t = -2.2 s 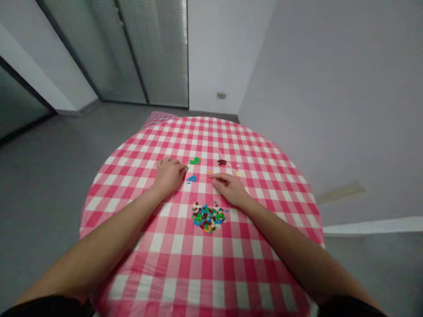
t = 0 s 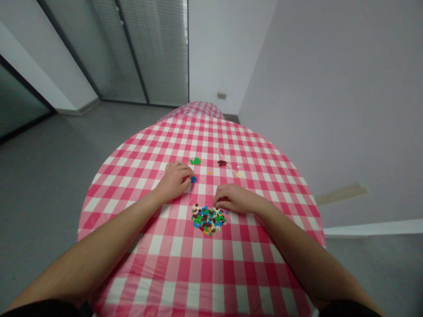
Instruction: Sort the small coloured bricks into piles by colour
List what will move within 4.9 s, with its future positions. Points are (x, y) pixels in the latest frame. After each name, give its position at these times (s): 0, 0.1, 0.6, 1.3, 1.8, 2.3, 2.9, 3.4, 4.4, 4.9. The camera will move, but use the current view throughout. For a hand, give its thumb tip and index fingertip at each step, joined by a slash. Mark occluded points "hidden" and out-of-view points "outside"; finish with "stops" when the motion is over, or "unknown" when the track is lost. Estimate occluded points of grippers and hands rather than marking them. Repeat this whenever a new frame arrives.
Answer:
small green brick: hidden hidden hidden (206, 188) (187, 170) (187, 170) (190, 164) (192, 163) hidden hidden
small dark brown brick: hidden hidden hidden hidden hidden (217, 208) (217, 208) (216, 207) (227, 174) (225, 172)
left hand: (189, 177)/(195, 178) (189, 177)/(195, 178) (192, 179)/(198, 180) (204, 190)/(207, 190) (185, 169)/(187, 170) (184, 174)/(186, 176) (185, 175)/(190, 169) (186, 175)/(194, 170) (188, 174)/(192, 175) (187, 174)/(192, 175)
right hand: (216, 205)/(214, 209) (215, 202)/(212, 206) (213, 197)/(213, 199) (208, 188)/(206, 192) (211, 186)/(206, 182) (213, 185)/(207, 180) (212, 185)/(206, 181) (219, 207)/(212, 209) (228, 174)/(225, 176) (227, 175)/(224, 176)

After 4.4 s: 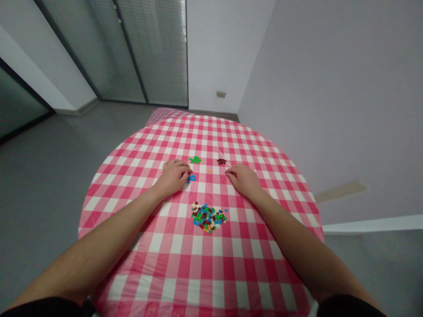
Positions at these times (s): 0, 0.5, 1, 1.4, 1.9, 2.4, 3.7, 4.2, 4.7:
small dark brown brick: (226, 172) (224, 170) (223, 165) (222, 163) hidden hidden hidden hidden hidden
small dark brown brick: (196, 203) (196, 203) (196, 203) (196, 203) (197, 203) hidden (226, 170) (225, 174) (223, 165)
left hand: (187, 172)/(192, 174) (187, 172)/(191, 174) (187, 172)/(191, 174) (190, 183)/(197, 184) (197, 202)/(200, 207) (198, 208)/(199, 209) (199, 179)/(197, 183) stops

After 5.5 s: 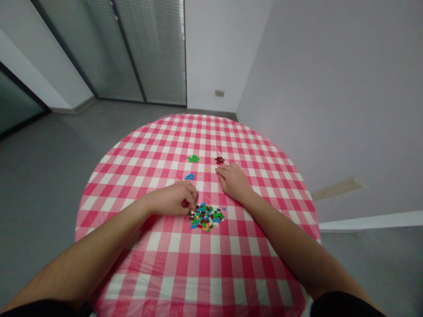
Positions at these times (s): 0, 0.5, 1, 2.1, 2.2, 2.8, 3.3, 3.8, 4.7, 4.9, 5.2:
small pale pink brick: hidden (196, 207) (202, 195) (242, 169) (243, 171) (237, 165) (235, 164) (235, 164) hidden hidden hidden
left hand: (192, 209)/(193, 216) (195, 211)/(192, 214) (201, 194)/(202, 197) (199, 194)/(201, 196) (199, 195)/(201, 198) (196, 204)/(203, 209) (196, 209)/(200, 213) (201, 210)/(200, 214) (201, 188)/(203, 192) (202, 202)/(204, 205) (200, 203)/(204, 207)
right hand: (218, 174)/(215, 173) (217, 176)/(213, 175) (202, 197)/(201, 198) (243, 168)/(243, 174) (246, 171)/(248, 177) (239, 165)/(235, 165) (239, 164)/(235, 163) (239, 163)/(235, 161) (216, 178)/(213, 178) (219, 177)/(216, 178) (219, 181)/(217, 183)

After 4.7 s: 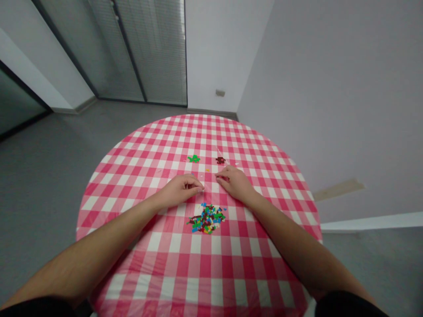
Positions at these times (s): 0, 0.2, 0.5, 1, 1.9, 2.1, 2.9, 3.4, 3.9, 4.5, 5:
small dark brown brick: (216, 175) (218, 175) (219, 177) (221, 165) (221, 163) (221, 163) hidden hidden hidden hidden hidden
small blue brick: hidden (204, 203) (204, 203) (203, 203) (205, 203) (204, 203) (184, 173) (183, 175) (184, 176) (185, 175) (187, 177)
small blue brick: hidden hidden hidden hidden hidden hidden (203, 207) (203, 204) (203, 196) (202, 185) (200, 179)
left hand: (202, 188)/(204, 192) (203, 203)/(205, 205) (201, 203)/(204, 207) (202, 200)/(205, 205) (200, 202)/(208, 207) (201, 203)/(206, 208) (183, 173)/(183, 176) (180, 178)/(184, 177) (180, 178)/(184, 176) (183, 176)/(184, 179) (179, 177)/(187, 177)
right hand: (217, 178)/(213, 178) (220, 177)/(217, 178) (219, 181)/(218, 183) (221, 174)/(219, 170) (212, 196)/(207, 198) (209, 202)/(204, 204) (206, 205)/(200, 208) (205, 204)/(201, 205) (204, 198)/(202, 197) (206, 186)/(205, 186) (208, 186)/(201, 183)

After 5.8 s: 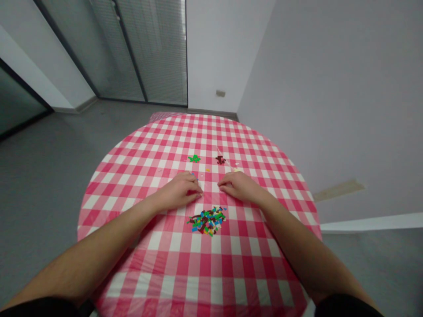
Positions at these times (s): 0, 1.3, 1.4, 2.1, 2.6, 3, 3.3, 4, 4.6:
small pale pink brick: (219, 185) (244, 166) (243, 166) (241, 165) (237, 162) hidden hidden hidden hidden
small cream brick: (201, 194) hidden hidden hidden (204, 186) (204, 187) (205, 186) (236, 177) (236, 172)
left hand: (200, 194)/(202, 197) (202, 196)/(201, 198) (202, 196)/(201, 198) (202, 196)/(203, 198) (203, 185)/(203, 186) (206, 185)/(201, 181) (206, 188)/(204, 182) (204, 189)/(204, 190) (203, 200)/(204, 201)
right hand: (221, 186)/(218, 190) (245, 167)/(243, 165) (246, 167)/(243, 166) (242, 164)/(240, 164) (238, 161)/(236, 162) (206, 191)/(204, 190) (208, 189)/(204, 190) (241, 178)/(241, 184) (241, 174)/(240, 175)

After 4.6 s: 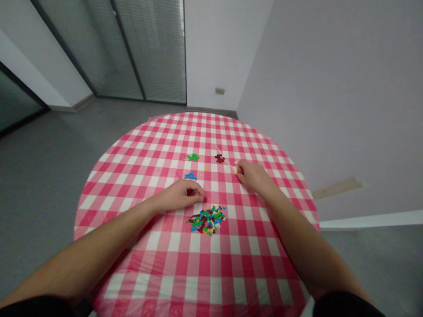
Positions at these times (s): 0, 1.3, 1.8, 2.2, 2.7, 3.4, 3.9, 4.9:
small blue brick: hidden (205, 190) (199, 191) (193, 184) (190, 179) hidden hidden hidden
small blue brick: hidden hidden hidden hidden (217, 201) (213, 193) (206, 192) (196, 179)
small dark brown brick: hidden hidden hidden hidden hidden (220, 207) (220, 207) (219, 177)
left hand: (202, 199)/(203, 201) (203, 190)/(206, 193) (199, 190)/(200, 194) (189, 185)/(193, 188) (189, 180)/(187, 182) (193, 183)/(193, 185) (204, 194)/(208, 193) (197, 185)/(197, 187)
right hand: (240, 172)/(240, 174) (213, 188)/(206, 184) (223, 209)/(217, 209) (222, 209)/(218, 209) (223, 204)/(222, 208) (214, 193)/(212, 195) (223, 200)/(216, 201) (222, 176)/(221, 177)

